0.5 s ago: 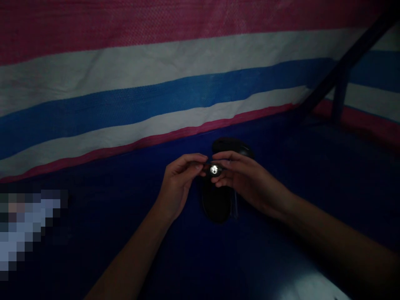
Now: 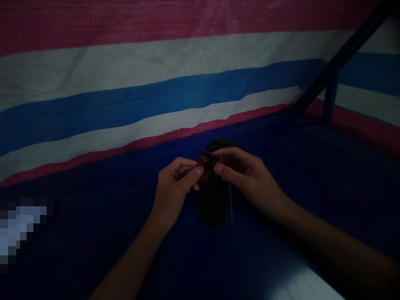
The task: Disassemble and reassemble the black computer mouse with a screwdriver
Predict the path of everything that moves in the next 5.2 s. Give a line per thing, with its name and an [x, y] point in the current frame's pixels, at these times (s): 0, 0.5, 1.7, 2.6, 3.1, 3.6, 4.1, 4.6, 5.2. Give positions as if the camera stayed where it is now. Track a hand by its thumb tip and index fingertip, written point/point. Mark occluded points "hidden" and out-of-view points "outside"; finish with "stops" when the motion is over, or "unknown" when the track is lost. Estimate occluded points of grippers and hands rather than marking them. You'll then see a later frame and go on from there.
orange mouse circuit board with scroll wheel: [207, 167] [208, 178] [208, 184] [209, 184] hidden hidden hidden hidden hidden
black mouse top shell: [225, 145] [225, 145] [225, 145] [226, 149] [205, 168] [213, 191] [209, 194] stops
left hand: [204, 169]/[200, 170] [194, 162]/[198, 176] [197, 175]/[194, 160] [192, 170]/[192, 160] [192, 158]/[199, 160] [198, 163]/[204, 168] [198, 164]/[201, 173] [196, 165]/[194, 159] [190, 165]/[191, 161]
right hand: [212, 167]/[210, 157] [215, 170]/[210, 164] [213, 176]/[206, 173] [227, 155]/[229, 143] [209, 183]/[217, 158] [214, 167]/[209, 156] [210, 173]/[205, 161] [210, 175]/[205, 170] [210, 233]/[192, 180]

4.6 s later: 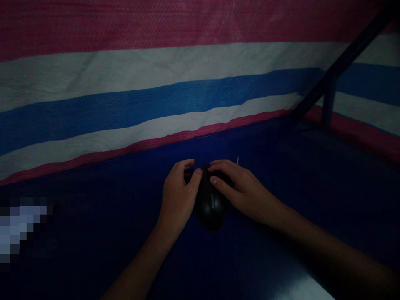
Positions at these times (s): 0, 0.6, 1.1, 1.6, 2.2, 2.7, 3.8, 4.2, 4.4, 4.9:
black mouse top shell: [210, 200] [210, 200] [211, 202] [212, 208] [210, 205] [212, 203] [204, 185] [196, 171] hidden hidden
black mouse base: hidden hidden hidden hidden hidden hidden [210, 198] [205, 183] [207, 177] [192, 166]
left hand: [198, 168]/[196, 162] [192, 168]/[193, 163] [191, 168]/[193, 163] [191, 168]/[193, 162] [192, 169]/[193, 164] [193, 167]/[195, 164] [195, 165]/[207, 162] [189, 155]/[207, 160] [214, 186]/[212, 165] [191, 155]/[198, 155]
right hand: [212, 177]/[207, 173] [212, 237]/[194, 182] [210, 238]/[193, 185] [212, 248]/[194, 190] [212, 236]/[191, 189] [212, 226]/[193, 183] [220, 181]/[207, 159] [218, 176]/[216, 144] [223, 163]/[222, 142] [230, 167]/[227, 168]

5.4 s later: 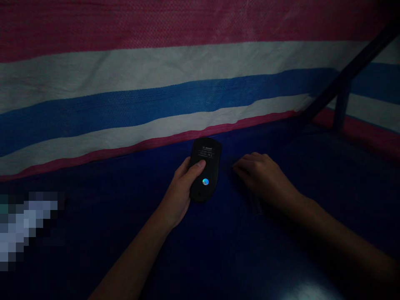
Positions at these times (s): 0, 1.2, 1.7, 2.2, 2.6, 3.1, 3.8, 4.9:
black mouse base: [205, 169] [206, 168] [210, 167] [208, 167] [208, 167] [207, 168] [211, 171] [194, 160]
screwdriver with clear handle and red collar: [256, 203] [256, 203] [256, 203] [256, 203] [256, 203] [256, 203] hidden [240, 177]
left hand: [205, 159]/[208, 158] [206, 161]/[208, 162] [211, 166]/[210, 164] [214, 169]/[206, 162] [214, 168]/[205, 162] [215, 169]/[205, 162] [217, 172]/[207, 161] [208, 166]/[191, 153]
right hand: [238, 166]/[235, 173] [238, 177]/[228, 169] [224, 194]/[218, 176] [224, 201]/[209, 191] [224, 199]/[210, 191] [224, 198]/[208, 188] [224, 195]/[215, 172] [242, 181]/[232, 187]

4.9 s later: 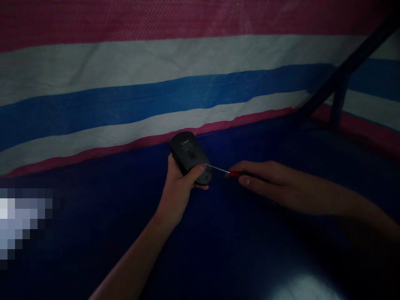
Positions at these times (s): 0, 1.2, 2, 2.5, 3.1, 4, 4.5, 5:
screwdriver with clear handle and red collar: [237, 174] [249, 186] [239, 187] [253, 203] [251, 194] [253, 191] [255, 197] [263, 194]
left hand: [205, 164]/[188, 151] [213, 172]/[194, 153] stops
right hand: [239, 179]/[229, 184] [223, 191]/[222, 183] [221, 193]/[214, 183] [219, 202]/[217, 206] [221, 191]/[232, 187] [223, 195]/[226, 199] [221, 191]/[236, 191] [223, 182]/[245, 189]

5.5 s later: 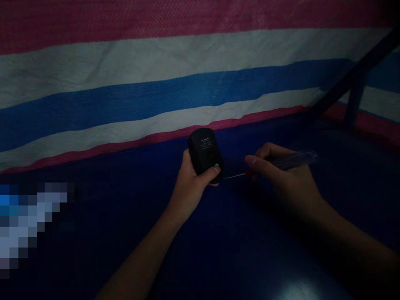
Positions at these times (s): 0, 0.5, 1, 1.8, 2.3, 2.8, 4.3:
screwdriver with clear handle and red collar: [274, 165] [273, 177] [267, 181] [271, 187] [277, 179] [248, 180] [256, 173]
left hand: [220, 166]/[205, 147] [221, 166]/[205, 148] [220, 167]/[205, 148] [221, 166]/[206, 148] [222, 170]/[205, 148] [221, 177]/[196, 135] [222, 174]/[200, 142]
right hand: [243, 154]/[260, 170] [234, 171]/[253, 178] [229, 179]/[244, 178] [239, 184]/[236, 175] [246, 170]/[244, 167] [234, 177]/[227, 172] [233, 168]/[230, 165]

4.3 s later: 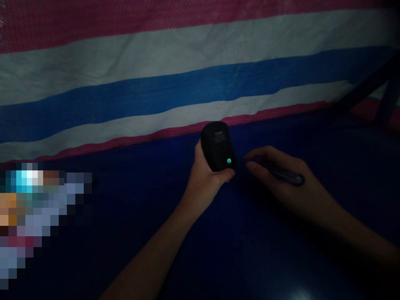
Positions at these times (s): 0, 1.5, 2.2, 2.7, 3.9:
screwdriver with clear handle and red collar: [273, 171] [267, 172] [278, 152] [304, 169] [293, 176]
left hand: [235, 171]/[213, 137] [235, 171]/[214, 139] [230, 158]/[216, 141] [222, 149]/[217, 141] [222, 150]/[214, 140]
right hand: [247, 165]/[244, 162] [249, 160]/[260, 173] [261, 150]/[263, 170] [262, 167]/[262, 166] [252, 174]/[258, 174]

